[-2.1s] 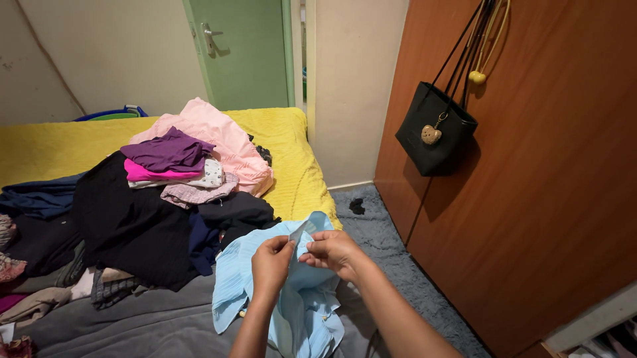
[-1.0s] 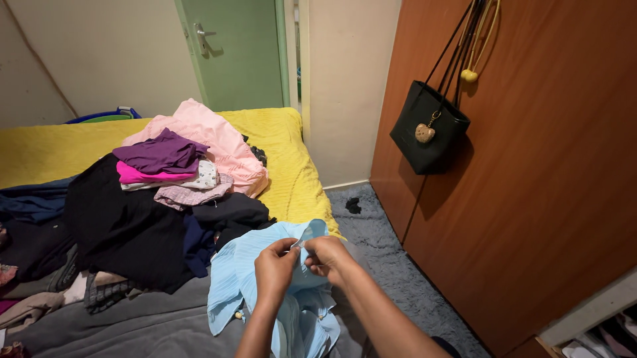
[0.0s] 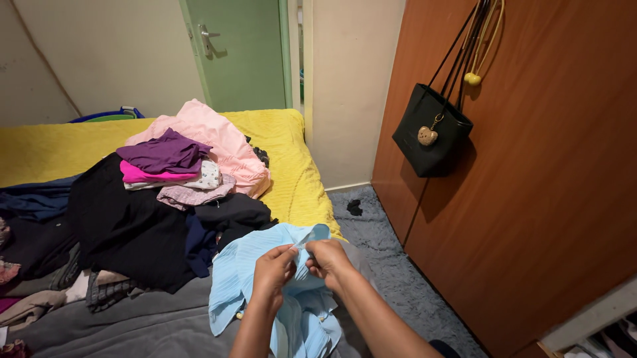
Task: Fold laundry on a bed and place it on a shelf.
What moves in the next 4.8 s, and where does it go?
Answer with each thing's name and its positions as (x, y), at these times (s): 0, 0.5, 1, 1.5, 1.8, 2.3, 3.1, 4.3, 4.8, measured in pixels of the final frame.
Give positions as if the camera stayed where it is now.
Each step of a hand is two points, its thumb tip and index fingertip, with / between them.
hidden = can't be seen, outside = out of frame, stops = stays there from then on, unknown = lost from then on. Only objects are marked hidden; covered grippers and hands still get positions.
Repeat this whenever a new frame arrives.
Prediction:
left hand: (294, 248)/(297, 247) (298, 248)/(300, 246) (299, 251)/(298, 246) (294, 247)/(294, 244) (289, 247)/(289, 243) (292, 250)/(290, 245) (289, 256)/(293, 253) (303, 261)/(299, 255) (293, 253)/(291, 248)
right hand: (305, 245)/(306, 248) (306, 247)/(309, 250) (306, 249)/(306, 254) (301, 249)/(304, 231) (295, 250)/(296, 244) (303, 241)/(304, 236) (299, 263)/(306, 266) (307, 259)/(308, 263) (300, 256)/(302, 258)

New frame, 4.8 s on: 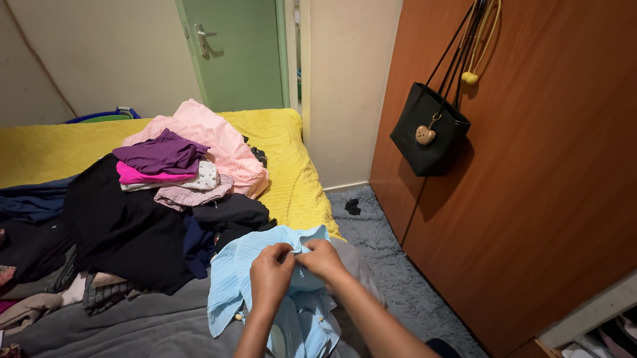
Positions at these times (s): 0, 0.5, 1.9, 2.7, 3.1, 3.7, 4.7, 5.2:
light blue pleated blouse: (294, 288) (293, 291) (290, 249) (298, 193) (301, 189) (276, 172) (291, 183) (294, 155)
left hand: (291, 253)/(289, 248) (287, 249)/(285, 245) (291, 189)/(300, 182) (220, 82)/(218, 76) (216, 116)/(209, 94) (148, 85)/(159, 94) (286, 73)/(296, 76) (259, 47)/(274, 39)
right hand: (298, 256)/(300, 258) (296, 251)/(294, 243) (306, 199)/(321, 164) (342, 125)/(339, 109) (388, 97)/(384, 97) (391, 91)/(385, 97) (299, 94)/(282, 81) (299, 105)/(302, 81)

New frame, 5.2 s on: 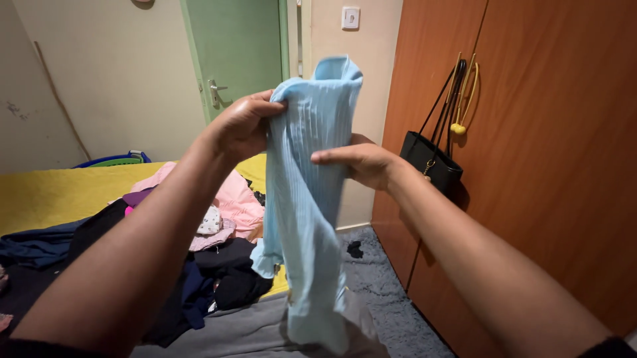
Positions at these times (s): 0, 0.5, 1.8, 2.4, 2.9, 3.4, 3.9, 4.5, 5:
light blue pleated blouse: (309, 199) (324, 212) (308, 229) (302, 232) (297, 270) (309, 272) (322, 292) (293, 255) (278, 240)
left hand: (283, 103)/(296, 97) (289, 118)/(285, 121) (310, 121)/(312, 128) (304, 128)/(304, 137) (279, 187)/(282, 194) (265, 216)/(293, 216) (295, 252)/(315, 258) (248, 223)/(260, 216) (268, 238)/(284, 233)
right hand: (316, 154)/(318, 131) (324, 131)/(313, 134) (321, 221)/(315, 218) (323, 211)/(303, 227) (320, 218)/(301, 217) (324, 208)/(312, 212) (321, 218)/(326, 229) (337, 269)/(337, 250) (322, 231)/(318, 243)

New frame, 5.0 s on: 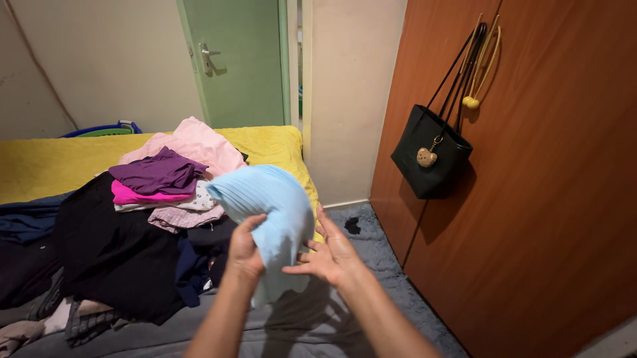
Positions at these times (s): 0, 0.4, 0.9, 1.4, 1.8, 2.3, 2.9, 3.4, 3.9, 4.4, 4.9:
light blue pleated blouse: (274, 219) (284, 232) (284, 303) (297, 305) (301, 305) (296, 306) stops
black top with white label: (219, 254) (219, 254) (219, 254) (219, 254) (219, 254) (219, 254) (219, 254) (277, 226) (260, 197) hidden hidden
left hand: (264, 217)/(280, 212) (287, 254)/(296, 245) (295, 318)/(303, 309) (304, 321)/(303, 324) (294, 319)/(255, 329) (287, 288)/(261, 269) (303, 293)/(292, 274) (251, 264)/(247, 242) (221, 200)/(228, 200) (297, 266)/(324, 268) (328, 292)/(337, 276)
right hand: (320, 210)/(315, 222) (310, 232)/(297, 230) (305, 301)/(303, 297) (329, 297)/(329, 294) (316, 307)/(339, 295) (299, 295)/(312, 264) (299, 313)/(309, 281) (288, 307)/(304, 275) (295, 268)/(310, 248) (350, 249)/(338, 245) (371, 248)/(358, 242)

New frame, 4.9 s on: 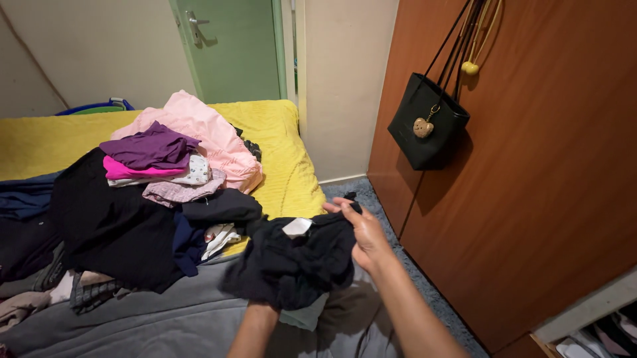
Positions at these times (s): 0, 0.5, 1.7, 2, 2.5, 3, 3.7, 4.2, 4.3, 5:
black top with white label: (294, 261) (303, 237) (342, 165) (329, 150) (269, 255) (263, 274) (249, 276) (253, 272) (252, 271) (260, 235)
left hand: (302, 244)/(311, 231) (245, 225)/(271, 213) (281, 139)/(278, 126) (232, 130)/(238, 123) (187, 232)/(186, 234) (208, 273)/(191, 277) (189, 288)/(206, 297) (209, 294)/(222, 306) (218, 295)/(224, 301) (220, 260)/(223, 255)
right hand: (343, 204)/(332, 200) (367, 184)/(355, 184) (409, 74)/(400, 81) (415, 59)/(405, 65) (296, 254)/(289, 261) (338, 250)/(344, 246) (342, 224)/(337, 237) (329, 242)/(326, 255) (323, 235)/(321, 241) (355, 214)/(346, 224)

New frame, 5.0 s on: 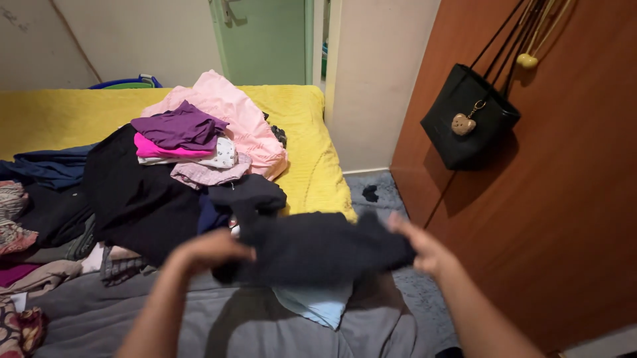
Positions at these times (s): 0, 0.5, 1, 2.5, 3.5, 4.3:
black top with white label: (314, 249) (319, 280) (315, 285) (296, 284) (365, 211) (342, 213)
left hand: (250, 258)/(252, 253) (244, 330)/(245, 314) (225, 306)/(228, 310) (195, 271)/(200, 276) (281, 175)/(318, 116) (269, 207)/(263, 212)
right hand: (394, 223)/(381, 232) (385, 272)/(377, 275) (395, 308)/(400, 302) (318, 343)/(321, 318) (310, 238)/(310, 231) (417, 155)/(410, 155)

